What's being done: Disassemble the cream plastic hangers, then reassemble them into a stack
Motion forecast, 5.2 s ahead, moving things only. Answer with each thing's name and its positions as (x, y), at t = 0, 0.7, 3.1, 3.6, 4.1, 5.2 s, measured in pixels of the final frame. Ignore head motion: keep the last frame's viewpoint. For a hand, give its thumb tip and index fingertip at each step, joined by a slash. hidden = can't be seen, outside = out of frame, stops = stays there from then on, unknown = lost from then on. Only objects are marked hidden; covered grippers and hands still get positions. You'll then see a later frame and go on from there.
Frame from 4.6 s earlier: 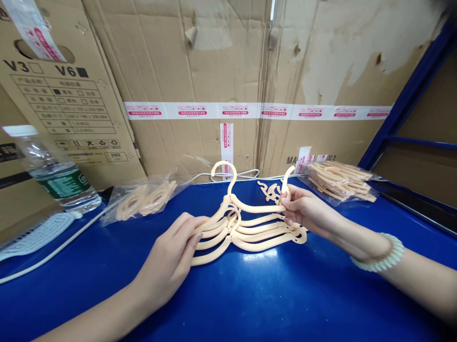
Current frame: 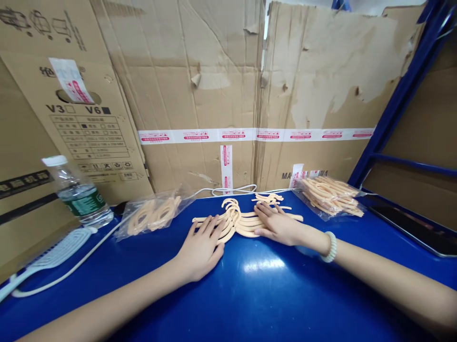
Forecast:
right hand: (253, 233)/(253, 210) (255, 229)/(255, 210) (255, 229)/(253, 211) (255, 229)/(254, 211) (276, 196)/(273, 192) (273, 184)/(274, 189)

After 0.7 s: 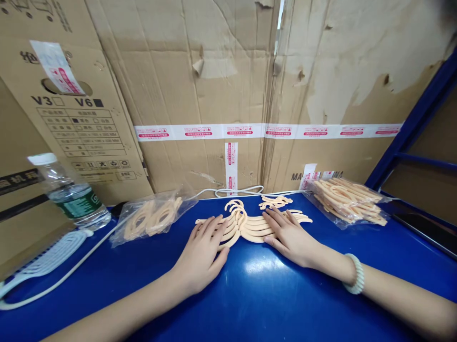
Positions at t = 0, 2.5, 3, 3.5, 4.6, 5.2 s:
cream hanger end piece: hidden hidden hidden hidden (276, 192) (197, 256)
right hand: (263, 239)/(263, 216) (263, 239)/(260, 217) (264, 239)/(262, 217) (287, 201)/(283, 196) (284, 188)/(284, 193) (249, 251)/(245, 248)

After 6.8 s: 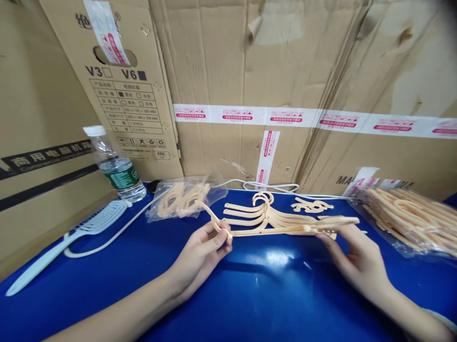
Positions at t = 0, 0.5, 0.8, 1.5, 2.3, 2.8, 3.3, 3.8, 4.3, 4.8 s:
cream plastic hanger: (303, 229) (305, 235) (299, 236) (286, 224) (280, 248) (273, 237) (270, 231) (273, 231) (276, 241) (281, 257)
cream hanger end piece: (216, 219) (223, 223) (218, 224) (203, 224) (205, 272) (202, 255) (206, 249) (209, 245) (209, 255) (210, 264)
left hand: (231, 229)/(227, 233) (235, 238)/(229, 241) (236, 238)/(226, 241) (226, 234)/(220, 232) (252, 321)/(277, 293) (249, 312)/(265, 274) (252, 304)/(264, 267) (252, 307)/(265, 270) (252, 316)/(267, 279) (264, 331)/(271, 296)
right hand: (320, 235)/(316, 234) (321, 239)/(316, 238) (318, 245)/(313, 241) (318, 257)/(308, 245) (313, 264)/(316, 273) (295, 274)/(287, 236) (288, 262)/(287, 230) (298, 256)/(290, 247) (306, 261)/(305, 265) (312, 284)/(317, 288)

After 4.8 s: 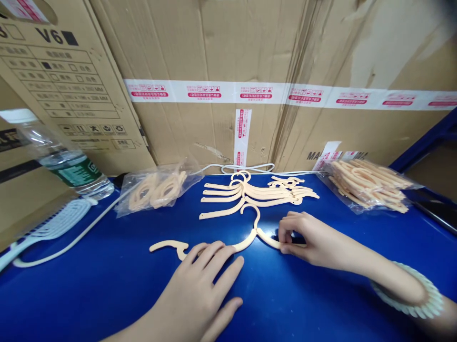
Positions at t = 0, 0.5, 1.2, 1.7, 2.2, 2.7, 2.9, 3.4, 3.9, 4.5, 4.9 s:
cream plastic hanger: (244, 199) (244, 199) (244, 199) (244, 199) (244, 199) (244, 199) (244, 199) (244, 199) (245, 197) (266, 179) (265, 189)
cream hanger end piece: (179, 246) (171, 258) (171, 262) stops
cream hanger end piece: hidden hidden hidden hidden hidden (301, 178) (297, 170) (222, 251) (167, 211) (165, 194) (173, 196)
left hand: (237, 294)/(245, 264) (235, 285)/(241, 258) (239, 314)/(261, 303) (239, 315)/(262, 307) (239, 319)/(262, 306) (240, 316)/(261, 304) (242, 308)/(263, 296) (231, 255)/(231, 269) (197, 209)/(189, 212) (187, 200)/(186, 203) (192, 206)/(190, 211)
right hand: (282, 248)/(285, 250) (274, 236)/(278, 239) (312, 190)/(298, 184) (312, 187)/(301, 187) (311, 182)/(310, 181) (311, 185)/(303, 186) (320, 178)/(319, 172) (273, 232)/(264, 217) (282, 208)/(281, 210) (300, 197)/(291, 193) (301, 198)/(294, 194)

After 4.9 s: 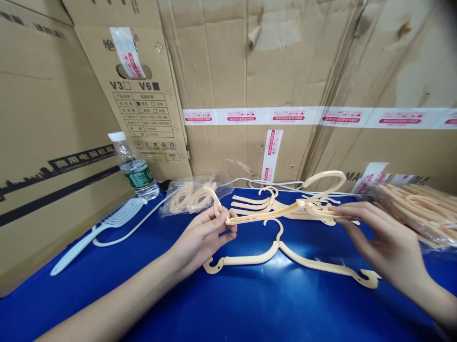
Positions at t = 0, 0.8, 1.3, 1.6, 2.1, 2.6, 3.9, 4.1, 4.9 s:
cream plastic hanger: (298, 205) (281, 211) (288, 202) (301, 201) (285, 266) (283, 243) (288, 242) stops
cream hanger end piece: (216, 202) (206, 207) (208, 210) (211, 216) (203, 283) (209, 255) (209, 242) (209, 242) (221, 247)
left hand: (231, 213)/(228, 217) (229, 219)/(219, 221) (230, 218)/(229, 217) (277, 339)/outside outside (262, 294)/(273, 287) (247, 254)/(256, 252) (245, 253)/(254, 249) (222, 252)/(233, 238)
right hand: (339, 219)/(331, 214) (336, 232)/(324, 224) (330, 239)/(319, 223) (348, 231)/(351, 229) (330, 284)/(338, 293) (325, 267)/(328, 267) (348, 264)/(356, 261) (349, 260)/(357, 258) (366, 263)/(361, 253)

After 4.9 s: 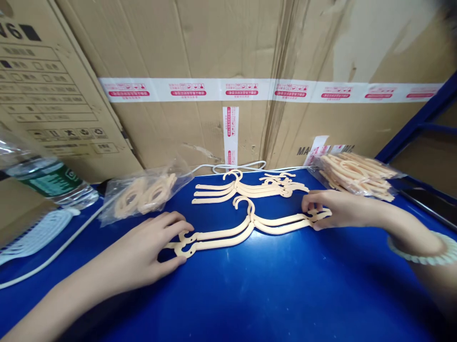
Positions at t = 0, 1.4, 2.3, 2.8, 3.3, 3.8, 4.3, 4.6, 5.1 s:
cream plastic hanger: (236, 190) (236, 190) (236, 190) (236, 190) (236, 190) (236, 190) (236, 190) (237, 188) (262, 183)
cream hanger end piece: hidden hidden hidden (293, 174) (293, 170) (210, 254) (191, 233) (169, 234) (156, 214)
left hand: (182, 251)/(194, 232) (181, 241)/(191, 233) (214, 271)/(227, 270) (217, 277)/(232, 278) (217, 275)/(234, 275) (224, 263)/(221, 263) (202, 234)/(205, 249) (200, 226)/(187, 236) (180, 214)/(180, 220)
right hand: (312, 225)/(309, 217) (312, 222)/(312, 217) (299, 184)/(294, 178) (296, 177)/(290, 174) (298, 172)/(296, 174) (232, 265)/(235, 274) (272, 195)/(265, 192) (268, 194)/(269, 197) (288, 189)/(281, 186)

